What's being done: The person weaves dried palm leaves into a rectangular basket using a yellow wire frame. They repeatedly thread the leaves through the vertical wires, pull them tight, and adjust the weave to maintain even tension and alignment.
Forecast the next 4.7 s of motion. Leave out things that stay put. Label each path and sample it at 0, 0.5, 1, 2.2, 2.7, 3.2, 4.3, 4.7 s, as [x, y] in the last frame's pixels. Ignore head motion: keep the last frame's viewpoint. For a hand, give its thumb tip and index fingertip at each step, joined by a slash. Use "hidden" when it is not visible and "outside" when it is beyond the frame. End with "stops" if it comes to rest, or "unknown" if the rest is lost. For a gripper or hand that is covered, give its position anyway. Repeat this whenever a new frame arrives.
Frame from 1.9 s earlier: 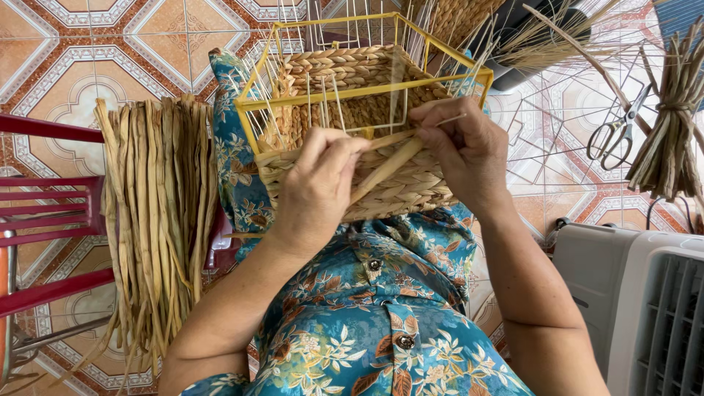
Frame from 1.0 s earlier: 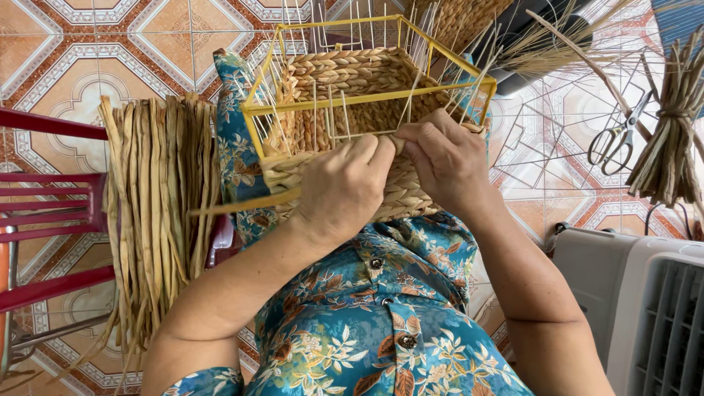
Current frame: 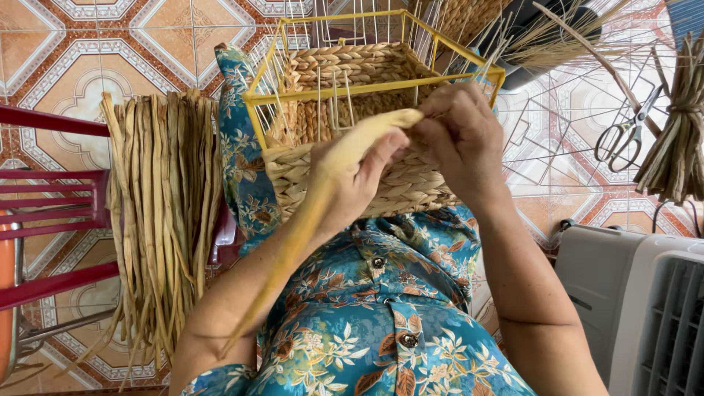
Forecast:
woven basket with yellow wire frame: [363, 121] [365, 122] [364, 123] [364, 119] [373, 106] [374, 106] [370, 104] [368, 100]
dried palm leaf strip: [308, 215] [242, 217] [264, 182] [246, 237] [396, 143] [351, 213] stops
left hand: [394, 142]/[401, 123] [354, 151]/[347, 146] [384, 218]/[382, 145] [387, 154]/[381, 132] [396, 130]/[398, 114] [398, 134]/[390, 109] [380, 138]/[368, 121] [352, 164]/[340, 161]
right hand: [424, 118]/[427, 115] [409, 126]/[417, 122] [416, 123]/[428, 116] [466, 61]/[460, 62] [400, 116]/[394, 121] [406, 115]/[408, 121] [386, 121]/[382, 120] outside

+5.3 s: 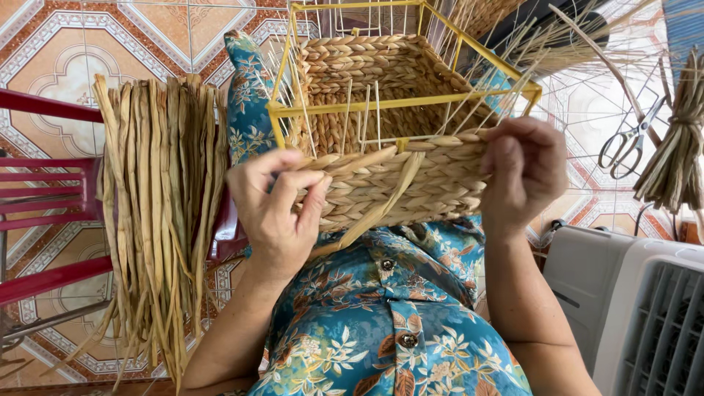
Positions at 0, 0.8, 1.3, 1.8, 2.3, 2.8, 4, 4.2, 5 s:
woven basket with yellow wire frame: [391, 123] [401, 124] [395, 123] [392, 121] [393, 120] [397, 120] [384, 116] [387, 118] [404, 128]
long dried palm leaf strip: hidden hidden hidden hidden hidden hidden [125, 146] [115, 116] [246, 247]
left hand: [326, 178]/[315, 177] [334, 167]/[321, 166] [331, 165]/[320, 164] [332, 167]/[319, 166] [329, 169]/[317, 167] [303, 163]/[294, 155] [134, 168]/[135, 168] [120, 166]/[137, 164] [397, 240]/[393, 201]
right hand: [510, 138]/[511, 129] [510, 147]/[528, 132] [426, 117]/[438, 118] [467, 109]/[476, 109] [464, 110]/[467, 109] [518, 131]/[516, 133] [454, 176]/[452, 178] [447, 178]/[449, 178] [396, 225]/[402, 217]

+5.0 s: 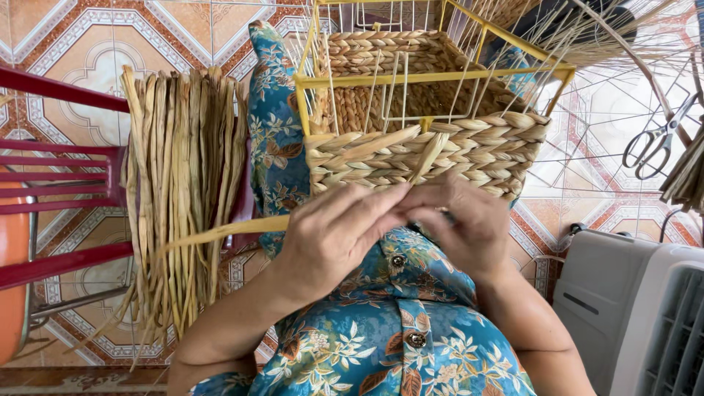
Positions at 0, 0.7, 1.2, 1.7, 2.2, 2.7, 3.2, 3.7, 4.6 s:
woven basket with yellow wire frame: [418, 110] [421, 108] [431, 105] [433, 109] [427, 108] [427, 111] stops
long dried palm leaf strip: [259, 225] [279, 200] [289, 195] [310, 254] [349, 255] [412, 146] [265, 236] [258, 230] [199, 268]
dried palm leaf strip: [429, 160] [416, 174] [427, 165] [430, 166] [425, 165] [411, 179] [398, 193] [394, 194] [218, 87]
left hand: [407, 224]/[405, 183] [415, 146]/[405, 141] [417, 121]/[405, 130] [422, 149]/[419, 121] [415, 156]/[418, 128] [420, 156]/[417, 120] [384, 141]/[367, 126] [373, 158]/[366, 141] [382, 182]/[353, 162]
right hand: [407, 211]/[413, 203] [434, 142]/[435, 131] [437, 136]/[440, 121] [437, 137]/[444, 120] [437, 138]/[441, 121] [433, 131]/[441, 132] [447, 125]/[451, 128] [464, 131]/[466, 124] [413, 125]/[418, 120]

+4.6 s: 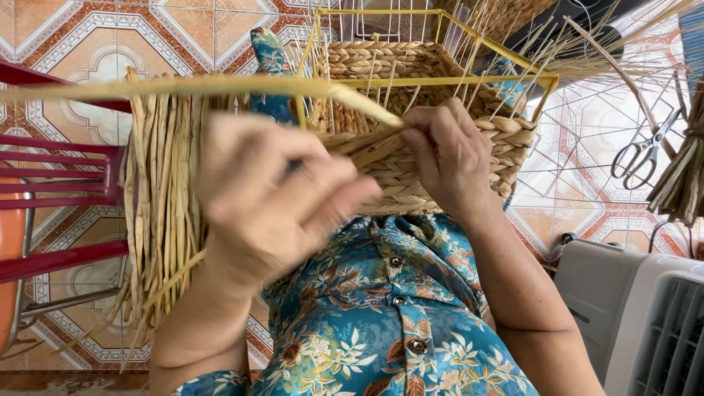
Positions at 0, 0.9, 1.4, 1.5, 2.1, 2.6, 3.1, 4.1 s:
long dried palm leaf strip: [196, 261] [372, 176] [164, 210] [158, 176] [189, 85] [161, 117] [177, 166] [124, 151]
dried palm leaf strip: [220, 85] [249, 162] hidden hidden hidden [362, 173] [366, 170] [134, 226]
left hand: [377, 175]/[350, 155] [369, 165]/[354, 128] [354, 146]/[347, 128] [352, 151]/[334, 128] [378, 126]/[387, 108] [356, 151]/[356, 121] [339, 169]/[337, 131] [309, 144]/[304, 141]
right hand: [408, 126]/[413, 120] [405, 122]/[409, 119] [374, 158]/[372, 134] [379, 140]/[383, 127] [397, 128]/[406, 115] [379, 146]/[375, 125] [377, 130]/[390, 132] [357, 159]/[357, 136]

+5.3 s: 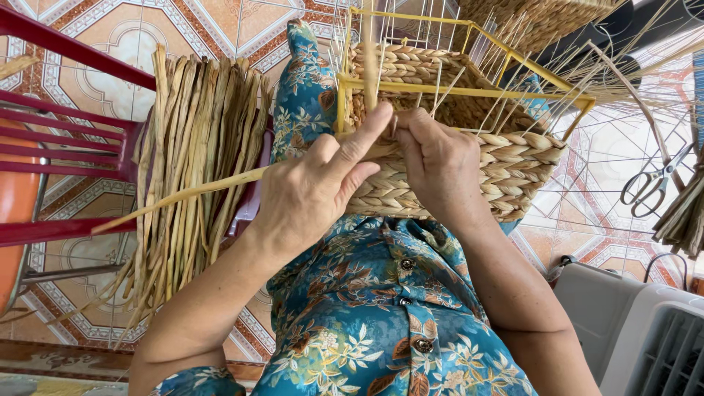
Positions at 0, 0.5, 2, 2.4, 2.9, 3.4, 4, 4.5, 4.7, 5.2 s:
long dried palm leaf strip: [225, 183] [216, 199] [308, 59] [205, 147] [152, 144] [339, 157] [325, 175] [296, 195] [296, 195] [294, 179]
dried palm leaf strip: [371, 61] [295, 65] [298, 248] [328, 201] [333, 129] [339, 42] [408, 84] [314, 121] [256, 125] [250, 128]
left hand: [374, 173]/[376, 118] [362, 131]/[347, 129] [393, 158]/[389, 144] [321, 153]/[307, 132] [323, 139]/[303, 131] [340, 139]/[343, 124] [328, 105]/[338, 97] [283, 88]/[293, 93] [193, 104]/[198, 96] [304, 192]/[278, 150]
right hand: [401, 125]/[400, 119] [401, 133]/[394, 116] [393, 124]/[387, 115] [382, 117]/[392, 112] [344, 144]/[342, 124] [376, 116]/[371, 101] [369, 137]/[356, 115] [469, 150]/[458, 143] [424, 149]/[419, 140] [355, 149]/[346, 126]

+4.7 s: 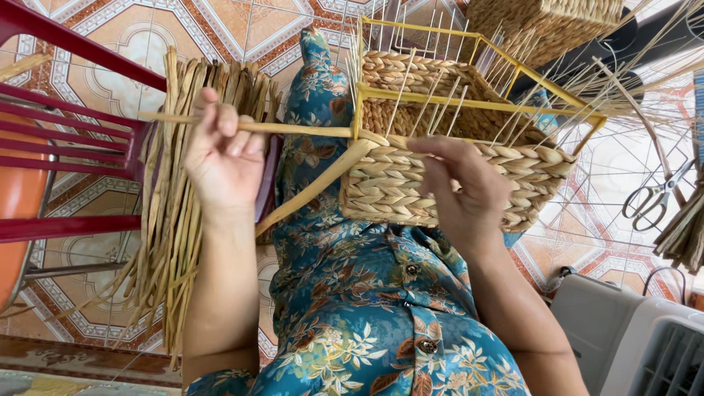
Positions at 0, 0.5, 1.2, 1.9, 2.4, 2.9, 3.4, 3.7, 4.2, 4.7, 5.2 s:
woven basket with yellow wire frame: [462, 130] [445, 122] [455, 123] [450, 124] [447, 121] [450, 123] [502, 127] [494, 115] [445, 115] [446, 109] [429, 108]
long dried palm leaf strip: [297, 201] [302, 181] [316, 135] [275, 172] [315, 155] [339, 131] [338, 109] [476, 181] [453, 204] [462, 193] [459, 184]
dried palm leaf strip: [264, 128] [259, 131] [280, 107] [281, 120] [337, 135] [321, 142] [363, 130] [520, 180] [454, 190] [446, 194] [426, 188]
left hand: [204, 106]/[209, 99] [311, 195]/[287, 153] [327, 138]/[313, 142] [233, 177]/[256, 182] [348, 172]/[319, 146] [339, 123]/[330, 119] [313, 80]/[328, 88] [305, 56]/[299, 40] [334, 98]/[319, 72] [339, 90]/[322, 62] [517, 132]/[528, 135]
right hand: [429, 155]/[425, 146] [362, 154]/[354, 131] [366, 145]/[360, 130] [368, 135]/[372, 112] [375, 132]/[371, 117] [376, 133]/[370, 120] [426, 113]/[430, 113] [647, 144]/[688, 152] [578, 142]/[582, 134] [553, 145]/[561, 132] [553, 130]/[556, 126]

